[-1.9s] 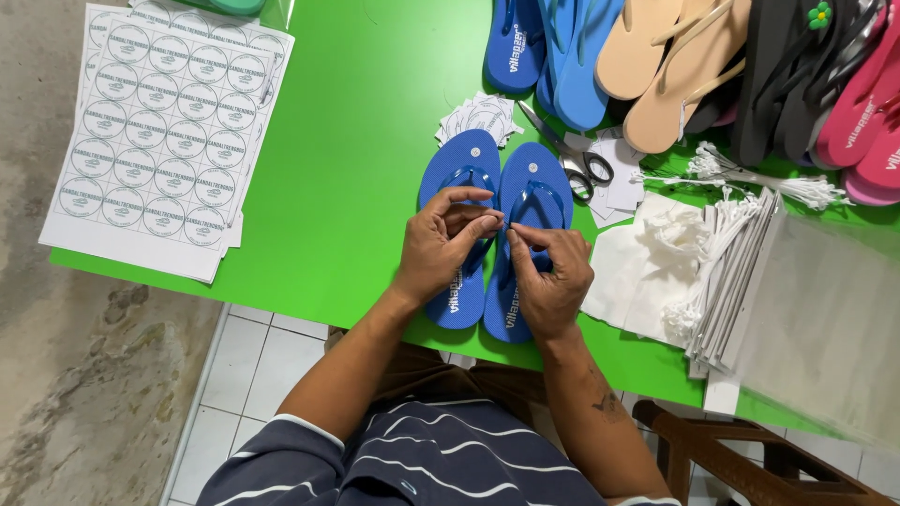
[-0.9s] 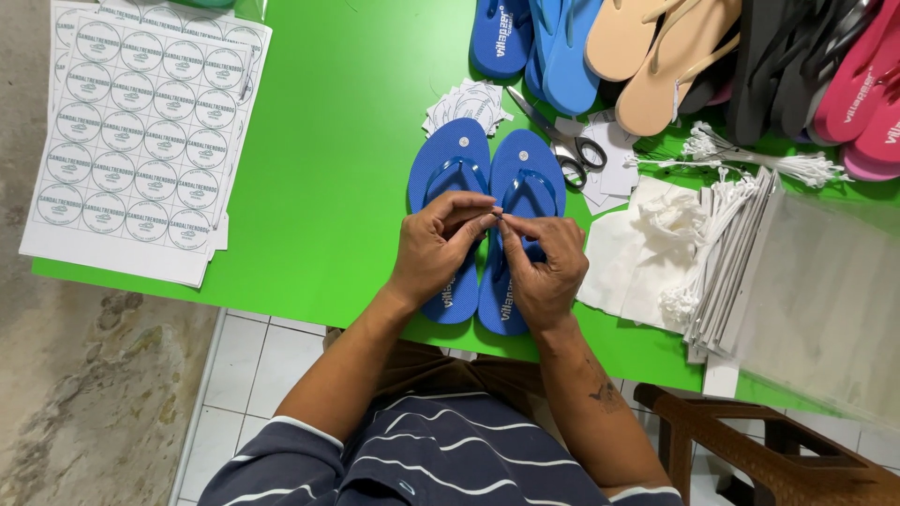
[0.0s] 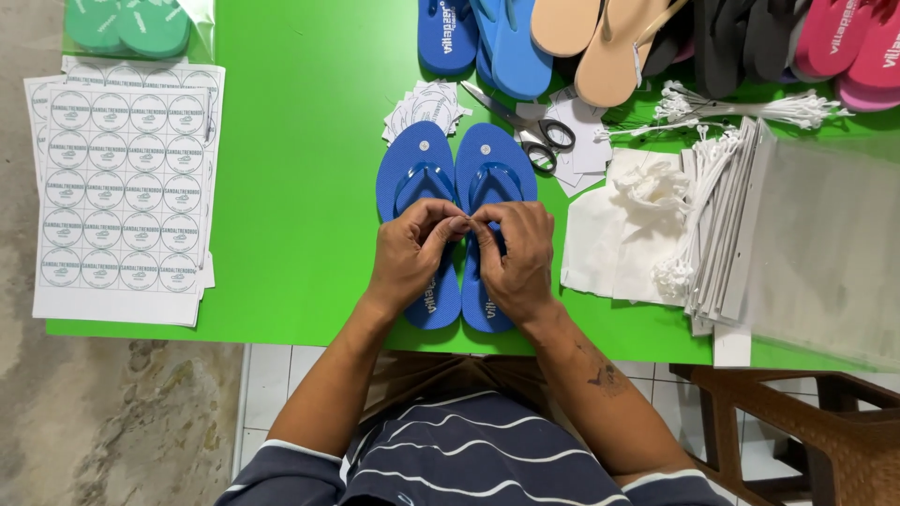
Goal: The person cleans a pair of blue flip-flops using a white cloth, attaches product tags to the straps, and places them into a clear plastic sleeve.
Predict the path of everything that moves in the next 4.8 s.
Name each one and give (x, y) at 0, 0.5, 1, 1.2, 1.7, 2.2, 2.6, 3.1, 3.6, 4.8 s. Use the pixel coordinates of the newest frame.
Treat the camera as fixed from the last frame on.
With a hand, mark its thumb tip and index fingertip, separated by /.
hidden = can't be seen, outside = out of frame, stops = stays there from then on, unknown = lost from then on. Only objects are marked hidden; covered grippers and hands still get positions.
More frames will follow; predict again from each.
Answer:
dark blue flip-flop: (418, 194) (418, 194) (418, 194) (418, 194) (418, 194) (417, 174) (469, 21) (458, 45) stops
dark blue flip-flop: (494, 204) (494, 204) (494, 204) (494, 204) (494, 204) (513, 195) (559, 60) (550, 78) stops
clear plastic sleeve with white header: hidden hidden hidden hidden hidden hidden hidden hidden (862, 268) (353, 280)
left hand: (460, 215)/(463, 211) (461, 212)/(466, 211) (463, 216)/(466, 214) (462, 215)/(465, 214) (509, 227)/(438, 170) (482, 195)/(477, 143) (537, 41)/outside (457, 190)/(447, 149) (524, 303)/(507, 250) (491, 439)/(507, 433)
right hand: (474, 216)/(476, 220) (474, 215)/(477, 217) (476, 213)/(478, 219) (475, 216)/(479, 220) (554, 293)/(556, 287) (581, 322)/(582, 316) (568, 323)/(571, 319) (577, 319)/(577, 314) (725, 236)/(780, 236) (477, 279)/(450, 283)

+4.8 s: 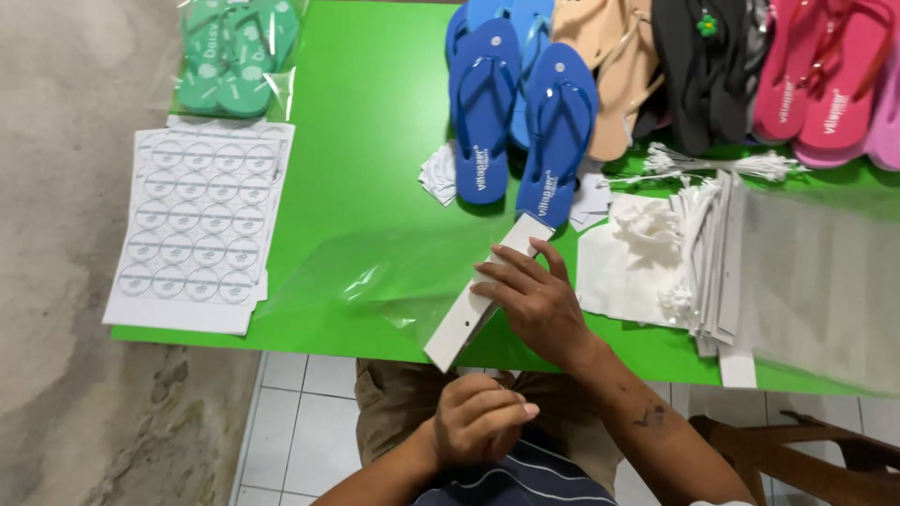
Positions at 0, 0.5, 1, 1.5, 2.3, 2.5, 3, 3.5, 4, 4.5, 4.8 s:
dark blue flip-flop: (484, 110) (484, 110) (484, 110) (486, 108) (559, 69) (526, 92) (500, 113) (486, 132) (500, 225) (595, 230) (703, 253)
dark blue flip-flop: (557, 135) (557, 135) (557, 135) (558, 132) (612, 108) (588, 115) (571, 123) (547, 135) (537, 274) (603, 304) (685, 319)
clear plastic sleeve with white header: (394, 285) (416, 297) (404, 279) (395, 279) stops
left hand: (516, 415)/(531, 410) (435, 310)/(409, 273) (419, 265)/(391, 230) (474, 169)/(444, 168) (557, 164)/(532, 131) (542, 180)/(531, 165) (547, 205)/(523, 195) (535, 218)/(512, 215) (473, 323)/(458, 306) (475, 255)/(468, 231) (520, 294)/(494, 227)
right hand: (501, 282)/(478, 287) (512, 268)/(502, 284) (559, 195)/(577, 168) (536, 186)/(595, 152) (592, 167)/(621, 142) (579, 171)/(602, 147) (570, 176)/(585, 152) (553, 186)/(564, 161) (570, 201)/(569, 152) (674, 272)/(702, 211) (770, 318)/(827, 282)

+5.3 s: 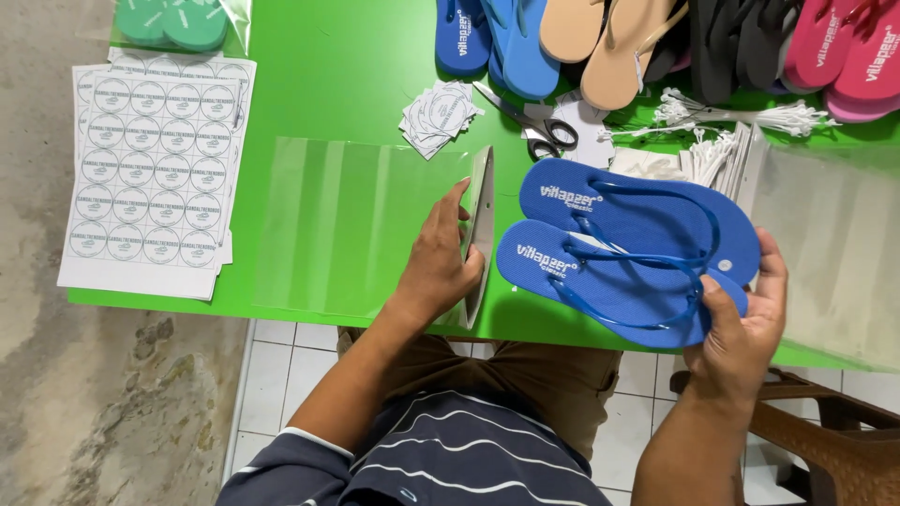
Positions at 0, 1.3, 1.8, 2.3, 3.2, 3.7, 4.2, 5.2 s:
dark blue flip-flop: (640, 218) (526, 219) (474, 219) (446, 213) (411, 201) (430, 168) (433, 166) (424, 169)
dark blue flip-flop: (622, 285) (516, 276) (452, 270) (424, 268) (390, 265) (428, 234) (440, 232) (419, 238)
clear plastic sleeve with white header: (375, 229) (394, 215) (381, 203) (409, 234) (403, 240) (455, 214) (463, 218) (453, 230)
left hand: (470, 250)/(467, 183) (476, 275)/(475, 210) (438, 306)/(458, 266) (496, 343)/(512, 313) (506, 313)/(525, 272) (414, 199)/(408, 153) (409, 196)/(392, 159) (326, 189)/(318, 186)
right hand: (705, 277)/(760, 235) (577, 276)/(602, 250) (535, 286)/(546, 268) (514, 295)/(516, 254) (475, 307)/(469, 273) (484, 212)/(496, 167) (506, 220)/(504, 197) (500, 247)/(488, 220)

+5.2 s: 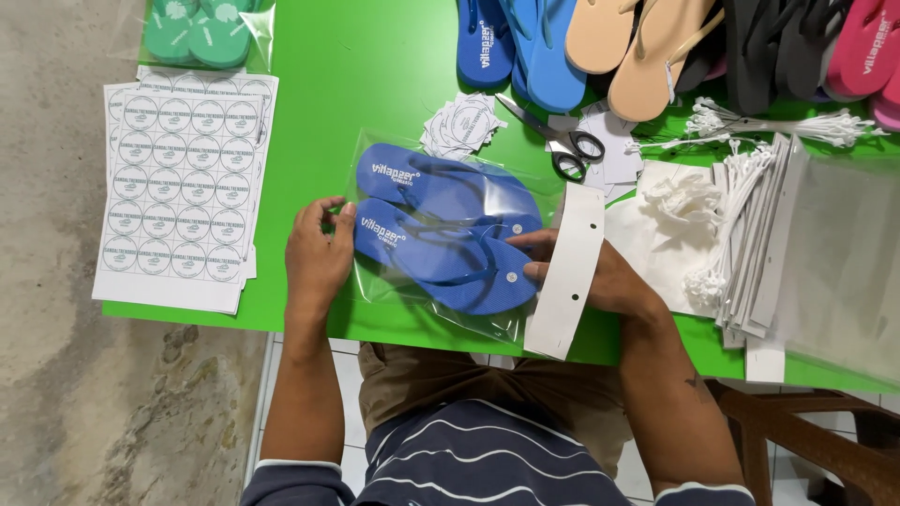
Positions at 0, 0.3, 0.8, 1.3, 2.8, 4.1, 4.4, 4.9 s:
dark blue flip-flop: (450, 190) (449, 198) (445, 202) (444, 210) (423, 204) stops
dark blue flip-flop: (444, 259) (448, 270) (444, 275) (449, 285) (427, 269) stops
clear plastic sleeve with white header: (475, 242) (476, 249) (470, 250) (465, 256) (435, 242) (443, 249) (443, 251) (435, 252)
small white paper label with round logo: hidden hidden hidden hidden hidden (466, 121) (463, 137) (493, 258)
left hand: (351, 207)/(343, 202) (357, 209)/(351, 213) (347, 207)/(338, 214) (416, 235)/(384, 185) (383, 203)/(354, 167) (454, 119)/(454, 120) (475, 140)/(472, 147) (475, 260)/(475, 266)
right hand: (528, 270)/(514, 240) (529, 273)/(514, 250) (518, 281)/(518, 260) (529, 290)/(534, 269) (576, 293)/(557, 273) (563, 329)/(566, 318) (566, 324)/(568, 317) (567, 319)/(565, 312)

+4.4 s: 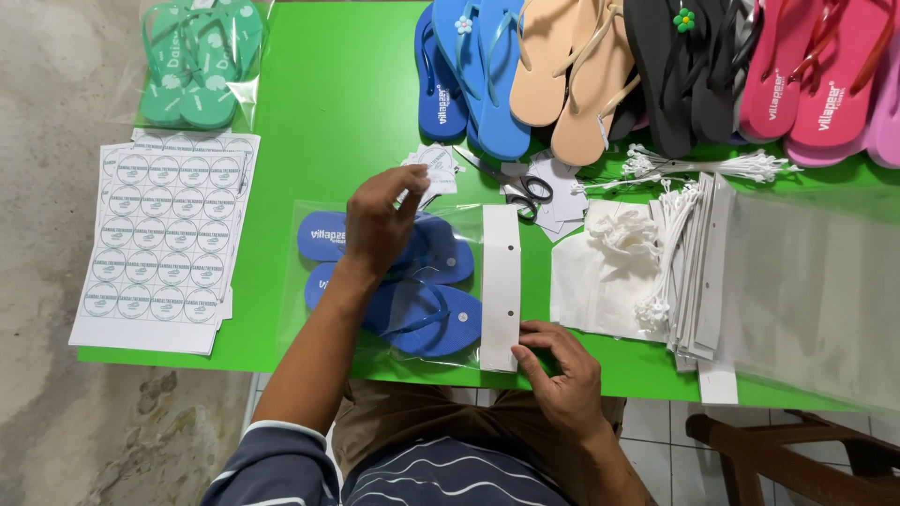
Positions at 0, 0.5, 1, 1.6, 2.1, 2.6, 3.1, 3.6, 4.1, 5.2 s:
dark blue flip-flop: (415, 246) (415, 246) (415, 246) (415, 246) (415, 246) (415, 246) (415, 246) (415, 246) (415, 246) (391, 314)
dark blue flip-flop: (408, 313) (408, 313) (408, 313) (408, 313) (408, 313) (408, 313) (408, 313) (408, 313) (408, 313) (446, 362)
clear plastic sleeve with white header: (404, 287) (398, 287) (391, 287) (391, 287) (391, 287) (397, 283) (404, 284) (401, 281) (399, 279) (445, 324)
small white paper label with round logo: (418, 183) (442, 289) (441, 310) (481, 325) (534, 282) (460, 279) (462, 279) (451, 272) (451, 272) (473, 283)
left hand: (424, 185)/(421, 191) (421, 290)/(419, 295) (418, 318)/(420, 327) (466, 347)/(466, 349) (311, 309)/(287, 293) (285, 299)/(270, 282) (291, 238)/(288, 235) (302, 248)/(292, 234) (275, 258)/(260, 240) (410, 232)/(392, 198)
right hand: (516, 349)/(519, 343) (518, 345)/(518, 339) (503, 366)/(501, 367) (503, 340)/(501, 345) (531, 281)/(531, 295) (480, 286)/(478, 270) (484, 322)/(479, 299) (466, 316)/(468, 289) (487, 275)/(502, 282) (502, 242)/(497, 196)

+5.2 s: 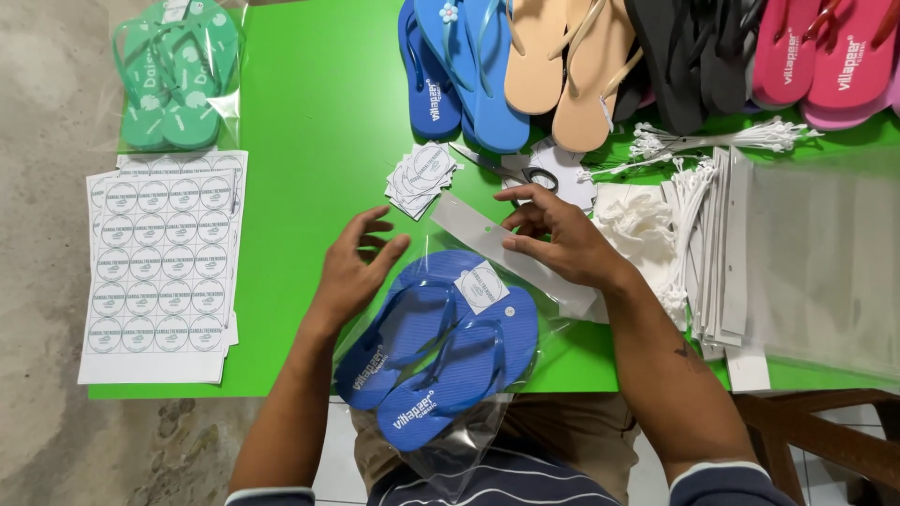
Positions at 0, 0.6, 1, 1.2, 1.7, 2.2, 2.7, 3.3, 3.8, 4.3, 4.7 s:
dark blue flip-flop: (401, 323) (426, 314) (427, 316) (428, 316) (465, 235) (453, 216) (367, 204) (205, 72) (262, 64) stops
dark blue flip-flop: (461, 368) (499, 324) (500, 319) (497, 315) (540, 265) (525, 257) (457, 228) (280, 70) (324, 61) (320, 68) (320, 68)
clear plastic sleeve with white header: (457, 335) (474, 298) (471, 300) (472, 298) (521, 228) (510, 221) (433, 187) (248, 56) (297, 50) stops
small white paper label with round logo: (481, 287) (472, 240) (467, 240) (467, 239) (541, 176) (538, 165) (443, 128) outside outside stops
left hand: (411, 241)/(389, 207) (408, 204)/(407, 207) (406, 200)/(411, 197) (398, 198)/(407, 195) (364, 255)/(439, 268) (434, 290)/(439, 296) (366, 297)/(372, 283) (227, 131)/(247, 143) (282, 107)/(271, 134) (331, 149)/(301, 131) (342, 147)/(307, 125)
right hand: (508, 244)/(498, 196) (531, 198)/(523, 179) (520, 193)/(517, 197) (517, 189)/(512, 199) (619, 155)/(610, 184) (626, 155)/(613, 180) (623, 168)/(568, 148) (581, 178)/(532, 174) (563, 182)/(518, 180) (524, 210)/(492, 204) (503, 238)/(481, 220)

